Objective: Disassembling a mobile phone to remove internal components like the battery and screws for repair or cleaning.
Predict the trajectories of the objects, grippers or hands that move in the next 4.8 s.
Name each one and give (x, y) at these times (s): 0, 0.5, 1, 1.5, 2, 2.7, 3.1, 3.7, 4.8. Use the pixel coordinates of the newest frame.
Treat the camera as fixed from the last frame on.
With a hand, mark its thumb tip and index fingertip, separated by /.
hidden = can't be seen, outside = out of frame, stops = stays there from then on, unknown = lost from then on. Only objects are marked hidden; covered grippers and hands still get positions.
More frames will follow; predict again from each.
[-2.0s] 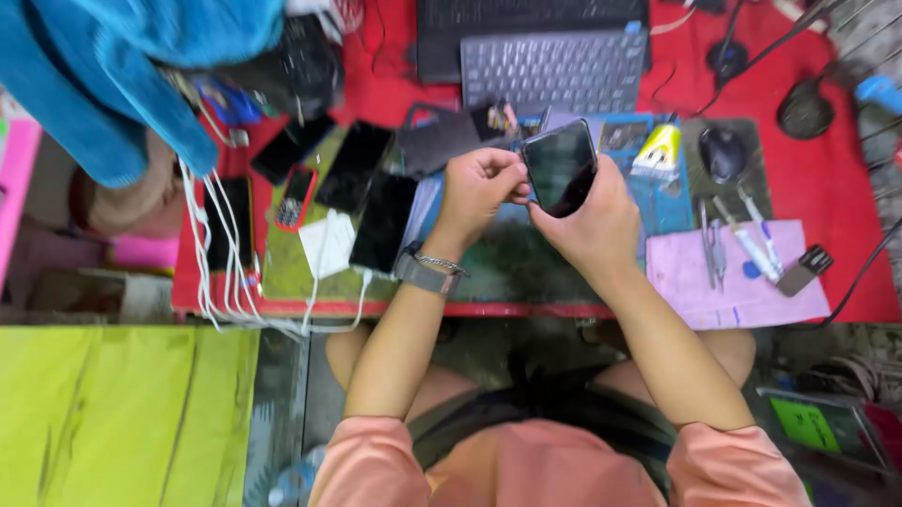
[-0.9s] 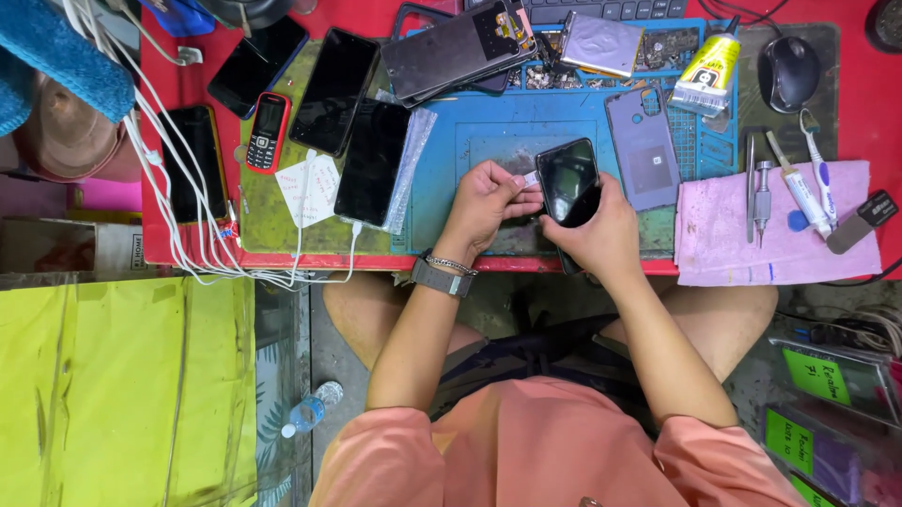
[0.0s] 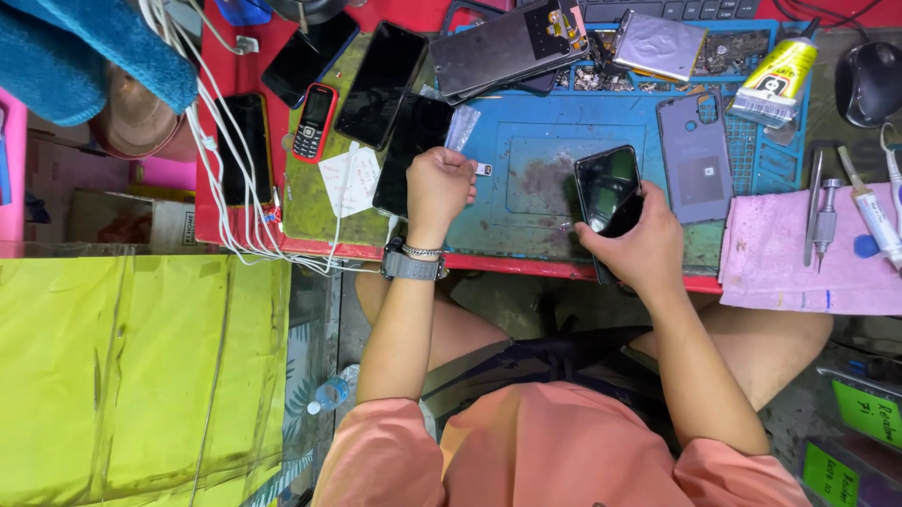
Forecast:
black-screen smartphone: (610, 194) (609, 193) (608, 200) (600, 221) (597, 226) (598, 228) (596, 230) (593, 213) (641, 201)
left hand: (474, 165)/(469, 166) (473, 167)/(464, 168) (553, 209)/(558, 166) (575, 219)/(577, 175) (569, 219)/(574, 185) (564, 214)/(574, 180) (561, 222)/(571, 182) (562, 241)/(567, 189) (605, 228)/(587, 140)
right hand: (578, 226)/(638, 188) (579, 225)/(638, 186) (584, 235)/(624, 190) (569, 261)/(603, 207) (566, 264)/(603, 213) (562, 258)/(607, 212) (564, 260)/(606, 216) (565, 251)/(613, 204) (668, 210)/(677, 197)

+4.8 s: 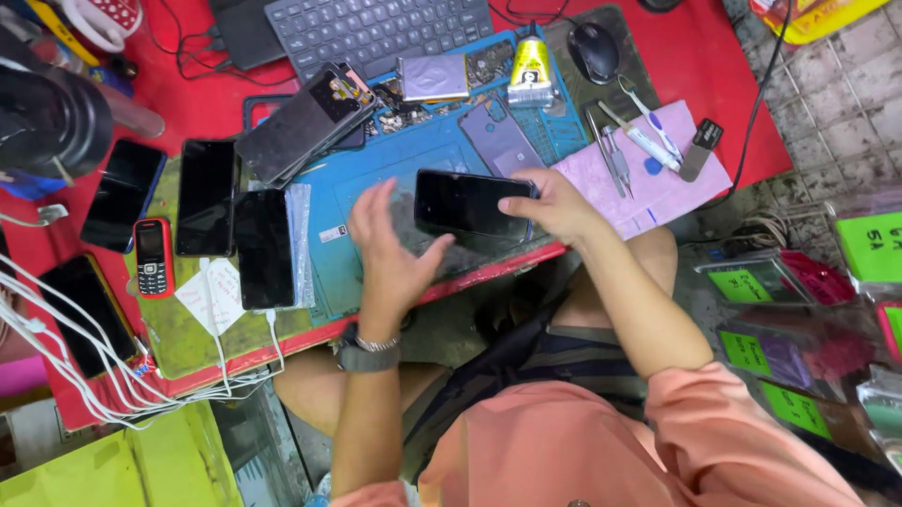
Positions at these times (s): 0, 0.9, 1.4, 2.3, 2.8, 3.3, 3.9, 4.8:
black-screen smartphone: (474, 206) (382, 227) (413, 224) (402, 203) (417, 211) (415, 214) (406, 207) (412, 204)
blue pry pick: (653, 165) (663, 166) (455, 212) (435, 183) (443, 199) (439, 192) (429, 182) (438, 192)
left hand: (448, 241)/(391, 178) (351, 233)/(350, 214) (399, 219)/(397, 209) (418, 191)/(412, 187) (453, 196)/(445, 190) (428, 200)/(422, 191) (416, 195)/(412, 192) (440, 197)/(429, 186)
right hand: (496, 203)/(498, 190) (659, 172)/(664, 177) (450, 212)/(451, 210) (432, 179)/(429, 178) (450, 188)/(434, 193) (447, 190)/(442, 191) (439, 182)/(434, 183) (446, 183)/(432, 188)

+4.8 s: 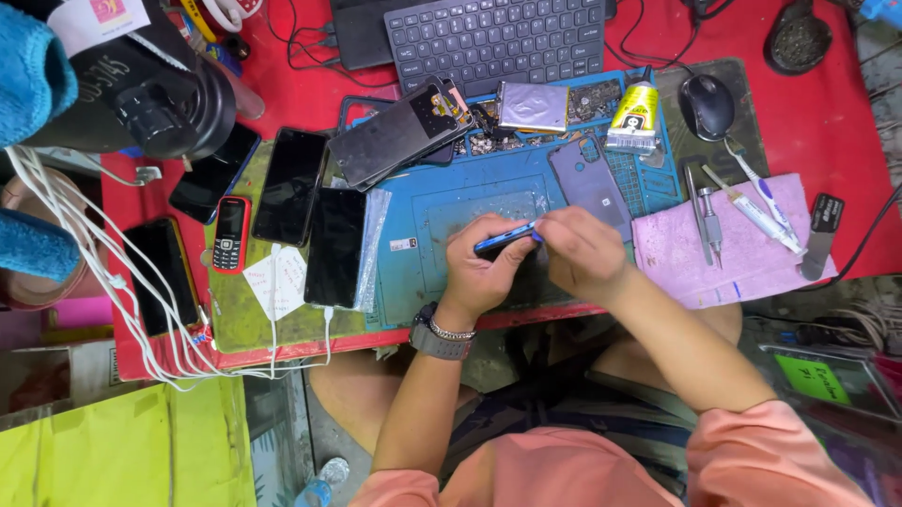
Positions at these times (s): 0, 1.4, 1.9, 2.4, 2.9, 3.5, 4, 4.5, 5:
black-screen smartphone: (505, 239) (606, 240) (578, 256) (520, 265) (516, 261) (512, 261) (507, 267) (498, 266) (489, 259)
blue pry pick: (537, 234) hidden (626, 243) (580, 251) (577, 246) (571, 248) hidden hidden hidden
left hand: (536, 238)/(527, 225) (607, 255)/(606, 237) (554, 261)/(553, 246) (503, 276)/(496, 255) (500, 271)/(489, 253) (499, 270)/(491, 255) (501, 273)/(492, 258) (483, 279)/(470, 260) (507, 254)/(500, 238)
right hand: (545, 224)/(529, 227) (627, 244)/(602, 234) (630, 242)/(619, 242) (579, 255)/(578, 247) (585, 245)/(576, 242) (572, 246)/(568, 245) (552, 255)/(541, 255) (495, 270)/(484, 264) (521, 246)/(517, 242)

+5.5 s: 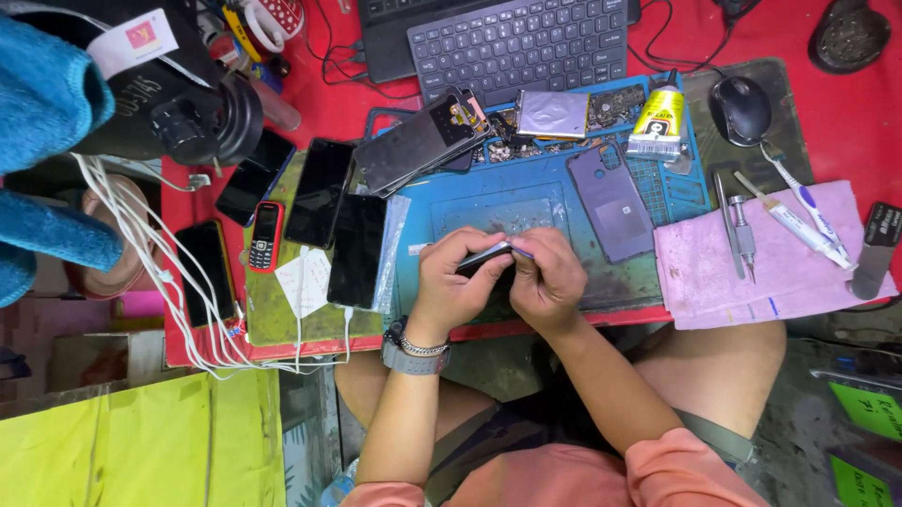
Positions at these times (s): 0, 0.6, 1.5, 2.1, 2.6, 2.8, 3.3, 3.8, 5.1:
black-screen smartphone: (488, 258) (506, 262) (546, 264) (533, 267) (534, 262) (534, 260) (551, 278) (550, 277) (534, 248)
blue pry pick: (520, 252) (528, 261) (562, 267) hidden hidden hidden (596, 272) (589, 267) (717, 243)
left hand: (510, 254)/(503, 241) (528, 260)/(528, 248) (564, 264)/(568, 262) (552, 266)/(543, 275) (537, 282)/(529, 281) (556, 274)/(544, 268) (544, 284)/(541, 276) (546, 277)/(546, 275) (544, 246)/(533, 247)
right hand: (514, 245)/(514, 239) (533, 250)/(520, 253) (577, 258)/(558, 257) (559, 268)/(539, 261) (533, 271)/(522, 272) (555, 248)/(542, 244) (591, 273)/(590, 268) (588, 265)/(585, 266) (716, 244)/(754, 215)

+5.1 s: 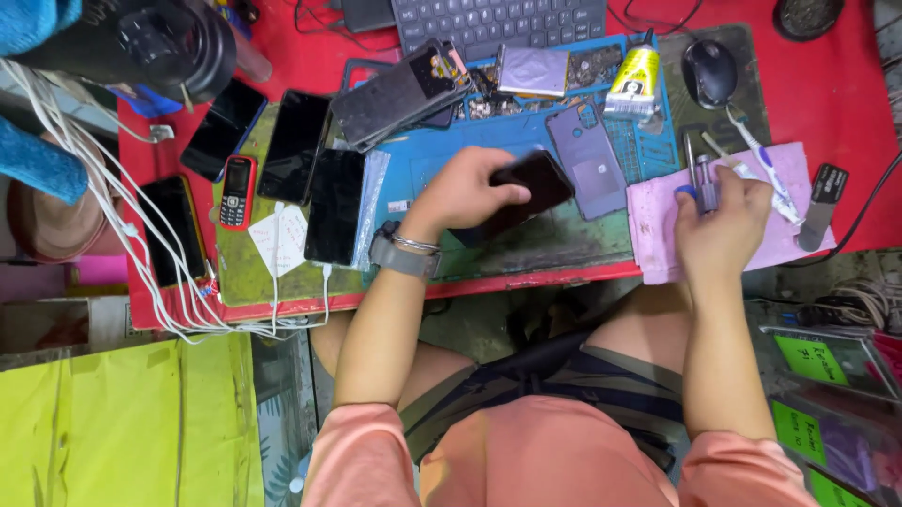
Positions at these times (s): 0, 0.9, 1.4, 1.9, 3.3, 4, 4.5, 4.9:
black-screen smartphone: (516, 196) (487, 215) (473, 210) (441, 231) (454, 239) (468, 232) (446, 225) (446, 225)
phone midframe with blue rim: hidden (497, 208) (503, 174) (546, 174) (534, 181) (534, 181) (546, 222) (544, 231)
left hand: (525, 194)/(514, 195) (450, 183)/(500, 160) (420, 185)/(479, 161) (390, 198)/(443, 190) (442, 196)/(454, 196) (463, 236)/(445, 222) (497, 242)/(474, 179) (502, 235)/(495, 218)
right hand: (684, 196)/(719, 166) (501, 257)/(526, 228) (551, 209)/(534, 207) (609, 184)/(581, 194) (533, 211)/(533, 213) (570, 185)/(574, 185) (582, 207)/(582, 206) (579, 201)/(578, 203)

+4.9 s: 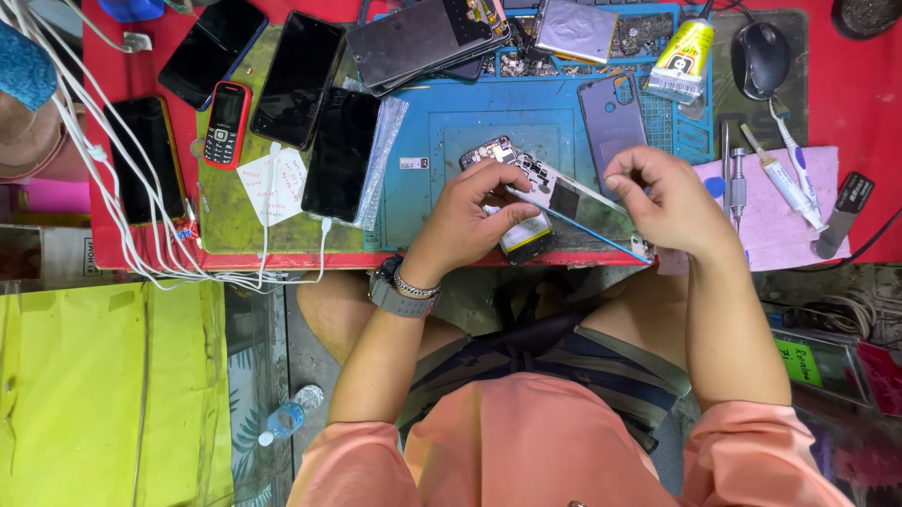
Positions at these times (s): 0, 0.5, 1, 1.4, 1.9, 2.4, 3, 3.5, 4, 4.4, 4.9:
phone midframe with blue rim: (575, 207) (608, 168) (619, 173) (618, 168) stops
left hand: (534, 206)/(528, 186) (545, 203)/(547, 183) (555, 205)/(563, 187) (556, 201)/(564, 185) (554, 197)/(561, 179) (555, 197)/(562, 179) (556, 200)/(566, 183) (554, 198)/(559, 178) stops
right hand: (612, 178)/(611, 181) (585, 201)/(580, 198) (589, 205)/(590, 204) (588, 199)/(590, 200) (586, 192)/(579, 194) (613, 188)/(609, 191) (604, 196)/(605, 203) (610, 197)/(606, 209) (609, 194)/(606, 202) stops

